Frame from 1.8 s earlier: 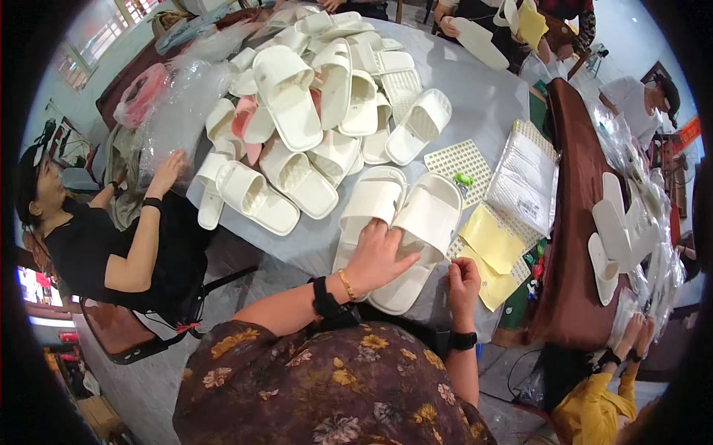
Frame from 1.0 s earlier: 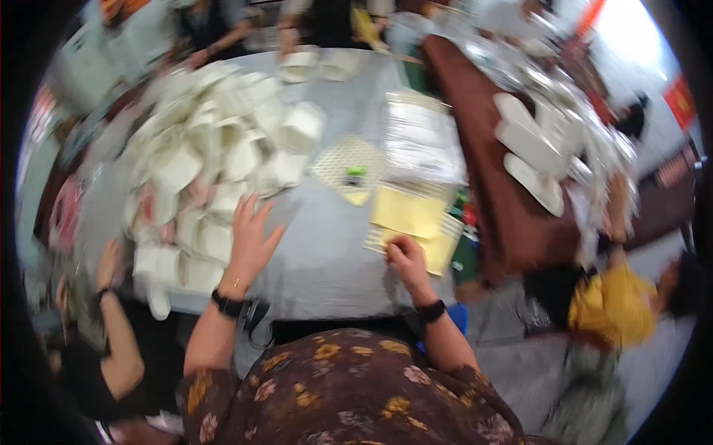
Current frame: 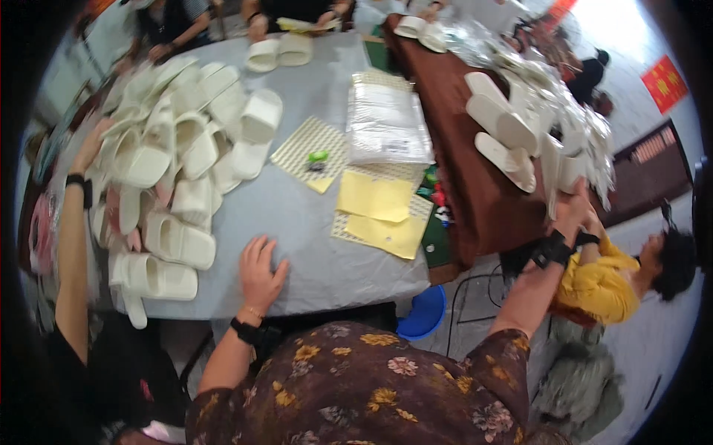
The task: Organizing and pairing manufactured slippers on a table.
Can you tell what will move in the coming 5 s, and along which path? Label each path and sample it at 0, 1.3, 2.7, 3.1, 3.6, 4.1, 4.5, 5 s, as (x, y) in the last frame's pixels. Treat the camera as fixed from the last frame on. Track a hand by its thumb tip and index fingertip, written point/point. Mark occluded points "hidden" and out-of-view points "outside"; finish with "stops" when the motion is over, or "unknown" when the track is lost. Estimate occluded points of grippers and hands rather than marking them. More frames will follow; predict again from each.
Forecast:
white slipper: (551, 172) (242, 265) (264, 252) (256, 252) (252, 242) stops
white slipper: (574, 165) (286, 237) (310, 237) (306, 239) (300, 235) stops
left hand: (285, 258)/(274, 238) (217, 249)/(225, 236) (247, 258)/(235, 231) (263, 267)/(251, 243) (319, 281)/(315, 256) stops
right hand: (582, 187)/(581, 181) (305, 248)/(311, 229) (329, 248)/(330, 221) (327, 247)/(333, 219) (333, 269)/(330, 263) (326, 271)/(327, 266) (329, 270)/(328, 263) (339, 268)/(338, 265)

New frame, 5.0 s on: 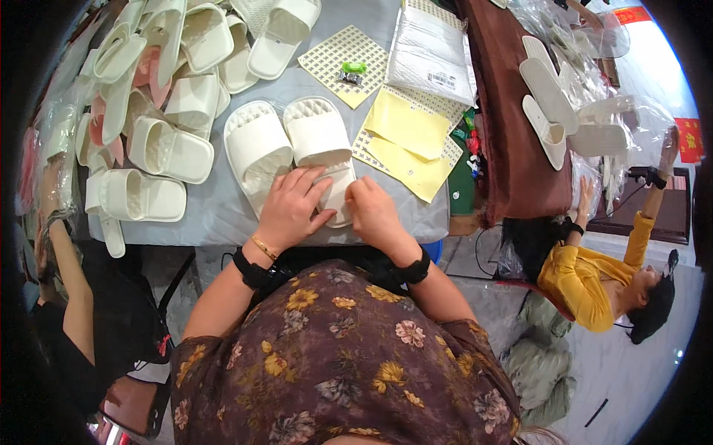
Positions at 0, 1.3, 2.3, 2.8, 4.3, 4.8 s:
white slipper: (258, 156) (258, 156) (258, 156) (258, 156) (141, 58) hidden
white slipper: (321, 154) (321, 154) (321, 154) (321, 154) (197, 31) hidden
left hand: (331, 211)/(329, 180) (331, 211)/(328, 180) (330, 210)/(323, 185) (332, 210)/(322, 184) (209, 37)/(170, 38) (234, 148)/(222, 119)
right hand: (354, 198)/(354, 195) (421, 170)/(423, 168) (339, 180)/(339, 175) (342, 174)/(346, 165) (364, 185)/(365, 187) (415, 168)/(414, 170)

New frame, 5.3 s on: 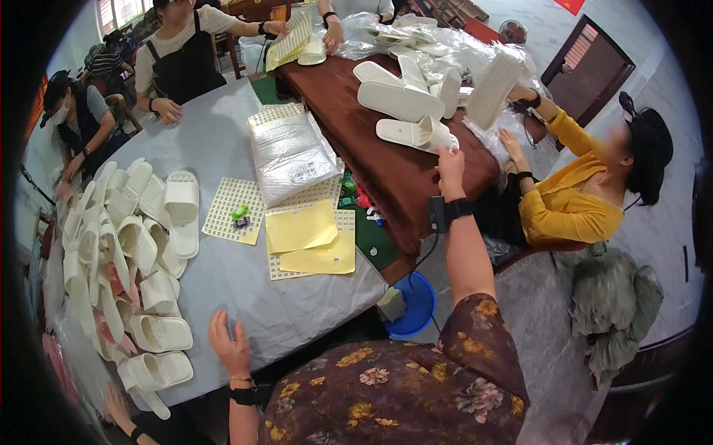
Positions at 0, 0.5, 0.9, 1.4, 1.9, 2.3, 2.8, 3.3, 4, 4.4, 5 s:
white slipper: (408, 133) (416, 120) (424, 123) (219, 300) (231, 323) (227, 327) (219, 318) stops
white slipper: (443, 139) (446, 98) (460, 68) (289, 293) (260, 305) (253, 297) stops
left hand: (238, 326)/(223, 314) (246, 327)/(229, 315) (241, 326)/(225, 313) (240, 322)/(221, 298) (236, 332)/(204, 323) (237, 334)/(203, 322) (281, 328)/(266, 308) stops
right hand: (436, 144)/(449, 146) (441, 127)/(460, 131) (473, 93)/(470, 85) (302, 247)/(284, 210) (274, 287)/(252, 271) (269, 275)/(254, 260) (283, 310)/(281, 307) (300, 295)/(297, 293) (382, 236)/(383, 236) (383, 245)/(385, 240) (375, 237)/(376, 233)

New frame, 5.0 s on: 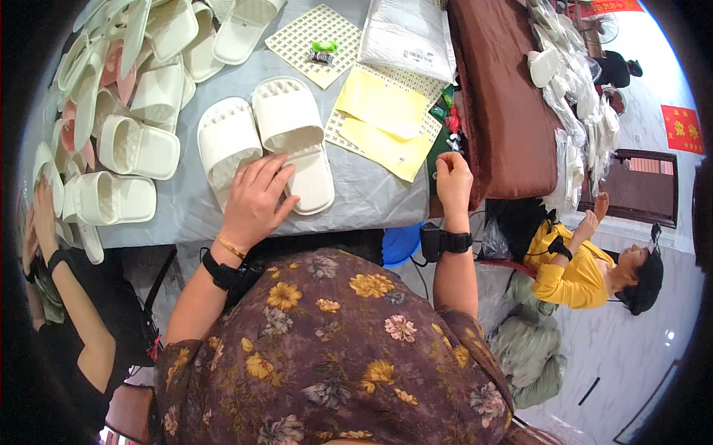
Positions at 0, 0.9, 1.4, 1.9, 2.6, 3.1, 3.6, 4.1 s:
white slipper: (293, 144) (293, 144) (293, 144) (293, 144) (293, 144) (293, 144) (282, 133) (117, 27)
left hand: (292, 197)/(289, 167) (294, 198)/(291, 166) (297, 198)/(292, 167) (297, 197)/(293, 167) (297, 197)/(293, 168) (279, 191)/(271, 172) (300, 168)/(262, 135) (101, 48)/(88, 40)
right hand: (438, 162)/(440, 160) (398, 154)/(400, 153) (309, 160)/(310, 157) (310, 158)/(312, 153) (314, 157)/(321, 150) (335, 158)/(337, 152) (337, 165)/(339, 162) (324, 163)/(327, 157)

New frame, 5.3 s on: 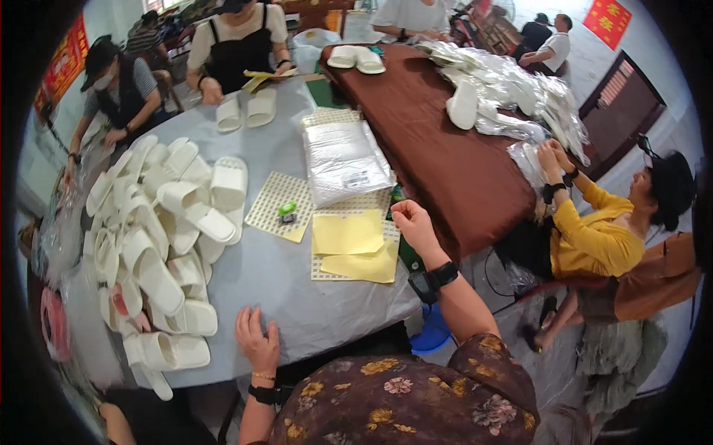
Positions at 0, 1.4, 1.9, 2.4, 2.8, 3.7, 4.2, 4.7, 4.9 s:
white slipper: hidden hidden (440, 145) (440, 145) (478, 143) (475, 143) (467, 151) (494, 115) (496, 107)
white slipper: hidden hidden (507, 171) (507, 171) (507, 171) (507, 171) (507, 171) (468, 177) (435, 171)
left hand: (271, 326)/(257, 312) (275, 324)/(261, 309) (275, 324)/(260, 310) (277, 323)/(263, 308) (274, 323)/(259, 309) (274, 325)/(259, 312) (276, 327)/(260, 313) (278, 324)/(261, 309) (308, 322)/(285, 296)

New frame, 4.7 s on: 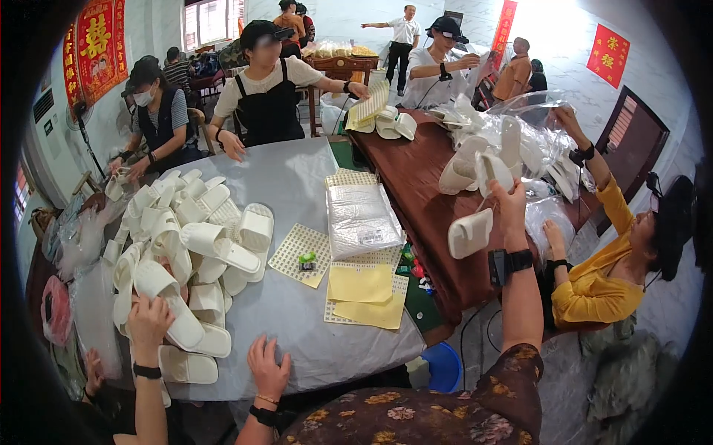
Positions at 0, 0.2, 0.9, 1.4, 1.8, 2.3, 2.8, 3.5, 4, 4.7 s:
white slipper: (494, 176) (487, 171) (320, 280) (323, 292) (331, 318) (332, 324) (316, 322) (321, 320) stops
white slipper: (470, 234) (436, 229) (314, 348) (296, 331) (297, 340) (297, 341) (283, 339) (283, 336) (277, 330) (277, 330)
left hand: (287, 357)/(273, 342) (316, 357)/(298, 332) (286, 355)/(300, 339) (280, 346)/(289, 340) (272, 334)/(270, 328) (283, 348)/(266, 329) (267, 343)/(253, 328) (292, 357)/(287, 341) (329, 361)/(320, 339) (330, 362)/(320, 337)
right hand: (489, 184)/(501, 177) (485, 187)/(500, 167) (324, 327)/(327, 280) (322, 331)/(326, 288) (320, 348)/(321, 313) (342, 325)/(342, 301) (330, 315)/(326, 297) (341, 315)/(339, 298) (335, 348)/(333, 342) (333, 345)/(335, 342)

